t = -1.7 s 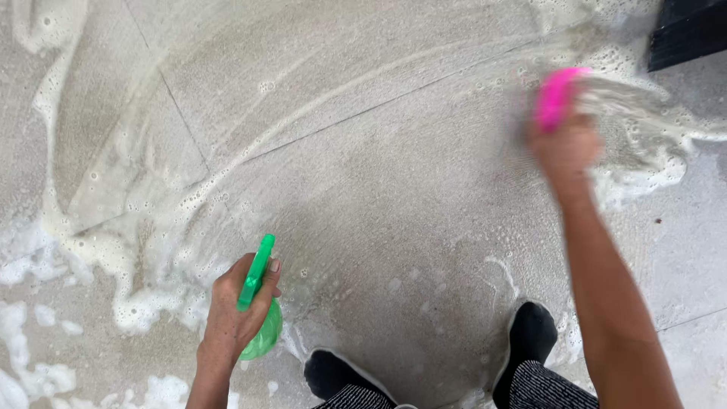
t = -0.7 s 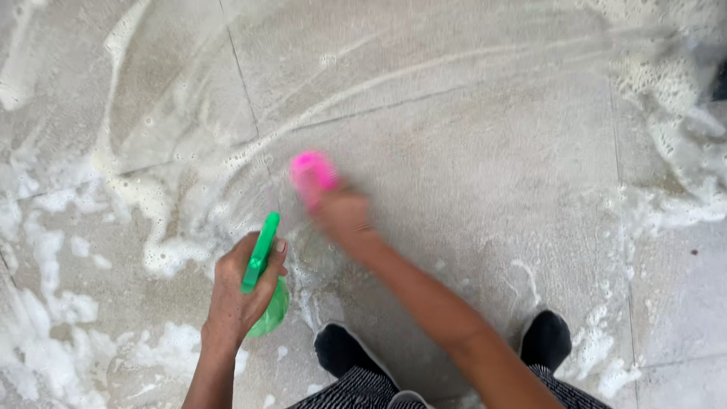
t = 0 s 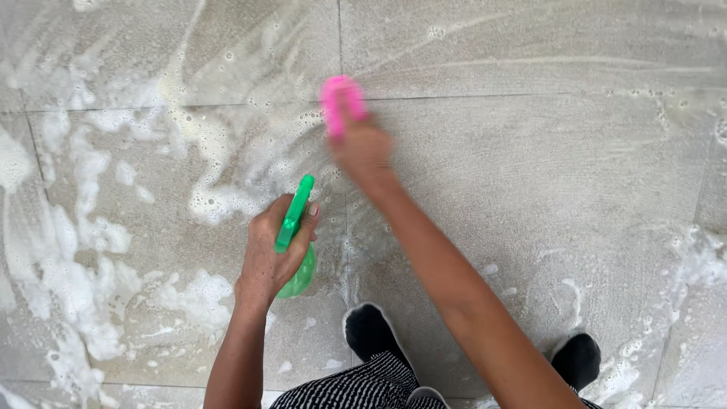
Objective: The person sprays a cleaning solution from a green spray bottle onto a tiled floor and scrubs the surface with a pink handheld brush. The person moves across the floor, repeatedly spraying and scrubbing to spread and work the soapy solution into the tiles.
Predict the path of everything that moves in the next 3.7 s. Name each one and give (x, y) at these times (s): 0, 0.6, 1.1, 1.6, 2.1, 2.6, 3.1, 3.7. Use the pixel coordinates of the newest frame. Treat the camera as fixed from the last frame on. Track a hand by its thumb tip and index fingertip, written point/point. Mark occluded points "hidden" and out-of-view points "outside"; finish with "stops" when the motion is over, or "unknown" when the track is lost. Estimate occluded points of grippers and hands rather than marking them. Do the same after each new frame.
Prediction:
green spray bottle: (293, 244) (257, 211) (310, 208) (372, 291) (425, 315) (367, 365) (298, 385) (331, 351)
pink scrub brush: (343, 108) (469, 20) (652, 108) (418, 193) (610, 201) (536, 252) (378, 219) (669, 292)
left hand: (314, 217)/(308, 223) (276, 177)/(274, 186) (334, 179)/(324, 185) (407, 251)/(389, 258) (478, 296)/(456, 293) (422, 337)/(401, 336) (325, 350)/(311, 353) (362, 333)/(350, 325)
right hand: (356, 137)/(363, 99) (454, 53)/(493, 3) (603, 132)/(663, 102) (429, 213)/(419, 179) (610, 215)/(648, 179) (541, 263)/(540, 237) (384, 243)/(379, 205) (626, 277)/(690, 279)

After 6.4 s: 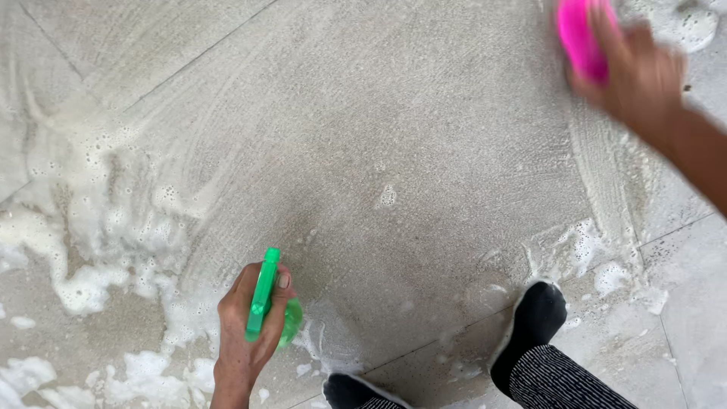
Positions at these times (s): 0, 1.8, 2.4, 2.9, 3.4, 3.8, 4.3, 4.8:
green spray bottle: (271, 309) outside outside outside outside outside outside (200, 397)
pink scrub brush: (586, 36) (501, 134) (253, 281) (166, 353) (232, 245) (297, 141) (197, 100) outside
left hand: (288, 277)/(285, 276) (265, 375)/(253, 375) outside outside outside (128, 393)/(136, 390) (152, 380)/(163, 377) (195, 364)/(200, 361)
right hand: (564, 53)/(577, 44) (486, 149)/(524, 109) (276, 289)/(254, 278) (198, 343)/(166, 330) unknown

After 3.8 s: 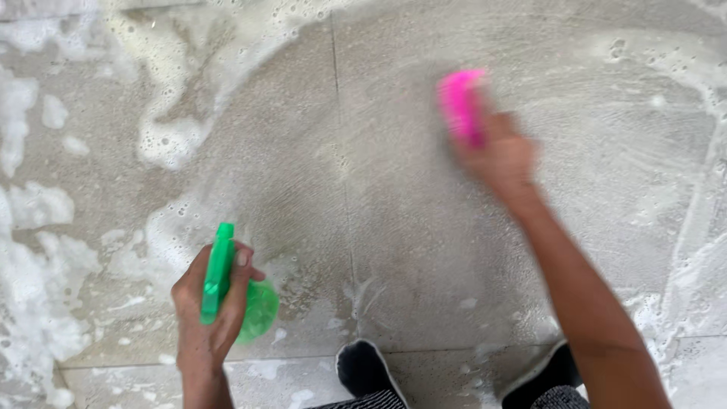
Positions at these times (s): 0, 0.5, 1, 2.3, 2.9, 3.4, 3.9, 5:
green spray bottle: (234, 291) (266, 291) (305, 293) (219, 324) (289, 295) (353, 266) (381, 378) outside
pink scrub brush: (463, 107) (393, 25) outside (723, 136) (649, 188) (417, 213) (538, 331) (489, 169)
left hand: (245, 253)/(246, 256) (271, 253)/(271, 257) (313, 258)/(310, 259) (227, 283)/(234, 284) (318, 260)/(313, 259) (395, 239)/(374, 241) (405, 330)/(393, 329) (382, 369)/(374, 364)
right hand: (464, 144)/(487, 105) (419, 54)/outside (671, 21)/outside (670, 119)/outside (602, 187)/(669, 167) (423, 230)/(414, 203) (593, 290)/(562, 273) (504, 184)/(518, 155)

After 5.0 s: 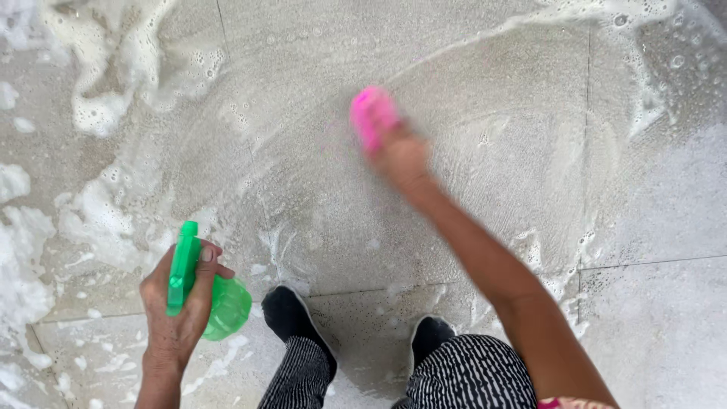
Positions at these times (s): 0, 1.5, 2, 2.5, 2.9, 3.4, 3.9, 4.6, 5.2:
green spray bottle: (204, 289) (161, 275) (139, 354) (140, 362) (137, 328) (165, 332) (178, 330) (175, 341) (318, 282)
pink scrub brush: (375, 119) (309, 173) (322, 148) (336, 122) (370, 203) (277, 292) (325, 270) (570, 221) (437, 217)
left hand: (209, 251)/(214, 254) (160, 241)/(168, 242) (143, 313)/(149, 306) (150, 329)/(157, 330) (145, 300)/(150, 300) (180, 307)/(179, 307) (195, 307)/(197, 305) (199, 315)/(199, 314) (341, 255)/(337, 258)
right hand: (393, 133)/(396, 104) (330, 172)/(320, 138) unknown

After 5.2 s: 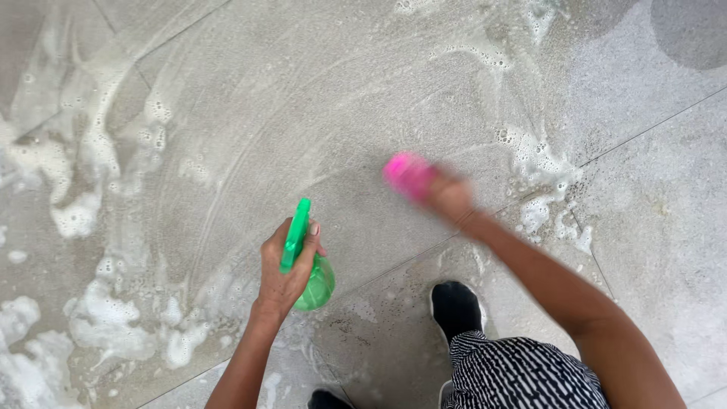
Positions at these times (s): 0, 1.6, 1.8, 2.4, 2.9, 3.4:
green spray bottle: (304, 260) (341, 233) (353, 233) (366, 235) (370, 234) (333, 250)
pink scrub brush: (410, 177) (603, 49) (415, 184) (481, 213) (545, 153) (490, 40)
left hand: (316, 227)/(315, 233) (355, 203)/(352, 208) (367, 207)/(363, 210) (382, 210)/(377, 215) (388, 205)/(384, 210) (344, 212)/(342, 219)
right hand: (438, 187)/(434, 163) (559, 78)/(594, 51) (471, 171)/(449, 160) (547, 193)/(531, 184) (590, 156)/(573, 154) (494, 46)/(521, 23)

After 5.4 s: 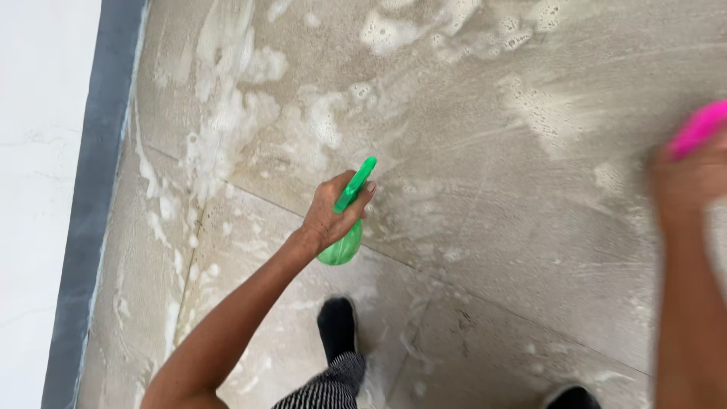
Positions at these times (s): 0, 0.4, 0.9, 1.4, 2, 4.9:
green spray bottle: (344, 218) (320, 179) (322, 186) (329, 194) (312, 195) (212, 179)
pink scrub brush: (699, 130) (428, 153) (419, 204) (692, 350) outside (635, 198)
left hand: (374, 186)/(363, 194) (346, 159)/(342, 165) (349, 170)/(342, 175) (358, 180)/(353, 185) (338, 182)/(336, 181) (225, 154)/(227, 162)
right hand: (668, 139)/(725, 122) (425, 180)/(437, 154) (409, 221)/(427, 197) (657, 328)/(718, 354) (721, 302)/outside (592, 151)/(642, 141)

